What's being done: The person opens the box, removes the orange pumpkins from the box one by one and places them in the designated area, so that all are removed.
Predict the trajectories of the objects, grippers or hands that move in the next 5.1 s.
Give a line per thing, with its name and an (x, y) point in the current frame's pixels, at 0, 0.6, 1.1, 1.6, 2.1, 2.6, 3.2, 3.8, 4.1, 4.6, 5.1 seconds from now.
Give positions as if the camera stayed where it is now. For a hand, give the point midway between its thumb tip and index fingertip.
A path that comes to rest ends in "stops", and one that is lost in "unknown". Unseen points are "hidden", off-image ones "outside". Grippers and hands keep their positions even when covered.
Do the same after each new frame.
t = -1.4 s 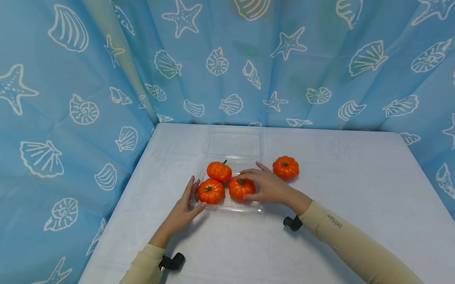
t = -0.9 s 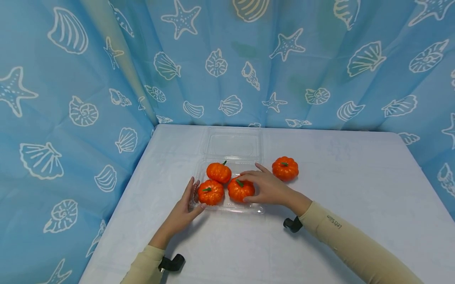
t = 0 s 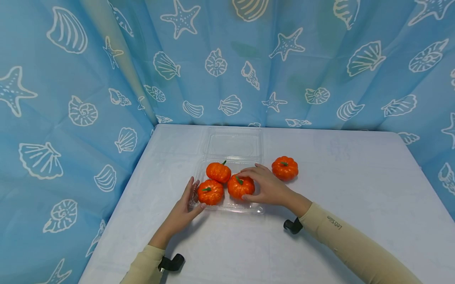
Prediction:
small orange pumpkin: (241, 186) (247, 180) (252, 175) (262, 172) (277, 168) (299, 165) (313, 166) (308, 170) stops
right hand: (243, 186) (248, 180) (253, 175) (263, 172) (279, 169) (300, 164) (313, 165) (309, 169) stops

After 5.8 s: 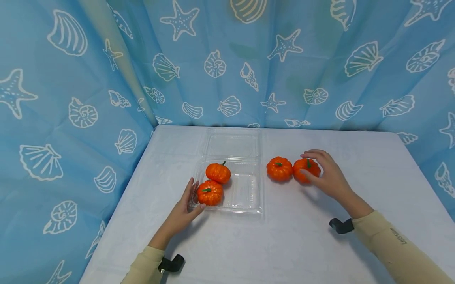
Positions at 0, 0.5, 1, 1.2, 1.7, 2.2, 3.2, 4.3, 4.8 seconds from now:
small orange pumpkin: (218, 174) (218, 174) (218, 174) (218, 174) (218, 174) (218, 174) (218, 173) (231, 174) (232, 175)
right hand: (301, 163) (284, 166) (266, 167) (259, 168) (245, 166) (236, 160) (223, 168) (235, 172) (235, 173)

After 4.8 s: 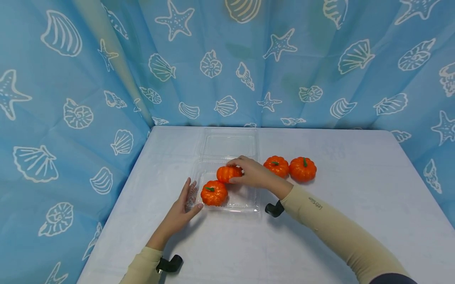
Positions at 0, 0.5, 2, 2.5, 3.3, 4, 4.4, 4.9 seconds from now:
small orange pumpkin: (229, 174) (228, 174) (238, 170) (244, 169) (259, 172) (277, 178) (279, 182) (279, 183)
right hand: (232, 172) (229, 172) (241, 170) (247, 171) (264, 175) (280, 182) (282, 187) (281, 187)

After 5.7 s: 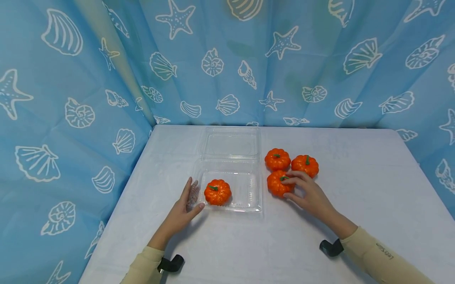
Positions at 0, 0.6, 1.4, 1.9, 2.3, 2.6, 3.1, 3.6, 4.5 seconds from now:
small orange pumpkin: (218, 192) (218, 192) (218, 192) (218, 192) (218, 192) (218, 192) (218, 192) (218, 192) (226, 187)
right hand: (284, 188) (285, 188) (270, 173) (255, 167) (245, 165) (235, 164) (223, 170) (220, 184) (230, 183)

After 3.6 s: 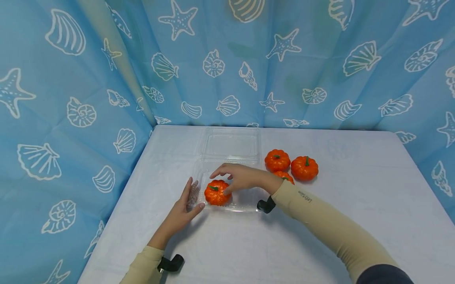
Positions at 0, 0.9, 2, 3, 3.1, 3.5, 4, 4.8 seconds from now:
small orange pumpkin: (218, 192) (226, 187) (230, 185) (235, 176) (237, 176) (245, 171) (256, 169) (283, 174)
right hand: (221, 184) (230, 184) (233, 182) (239, 175) (241, 173) (248, 169) (259, 168) (286, 171)

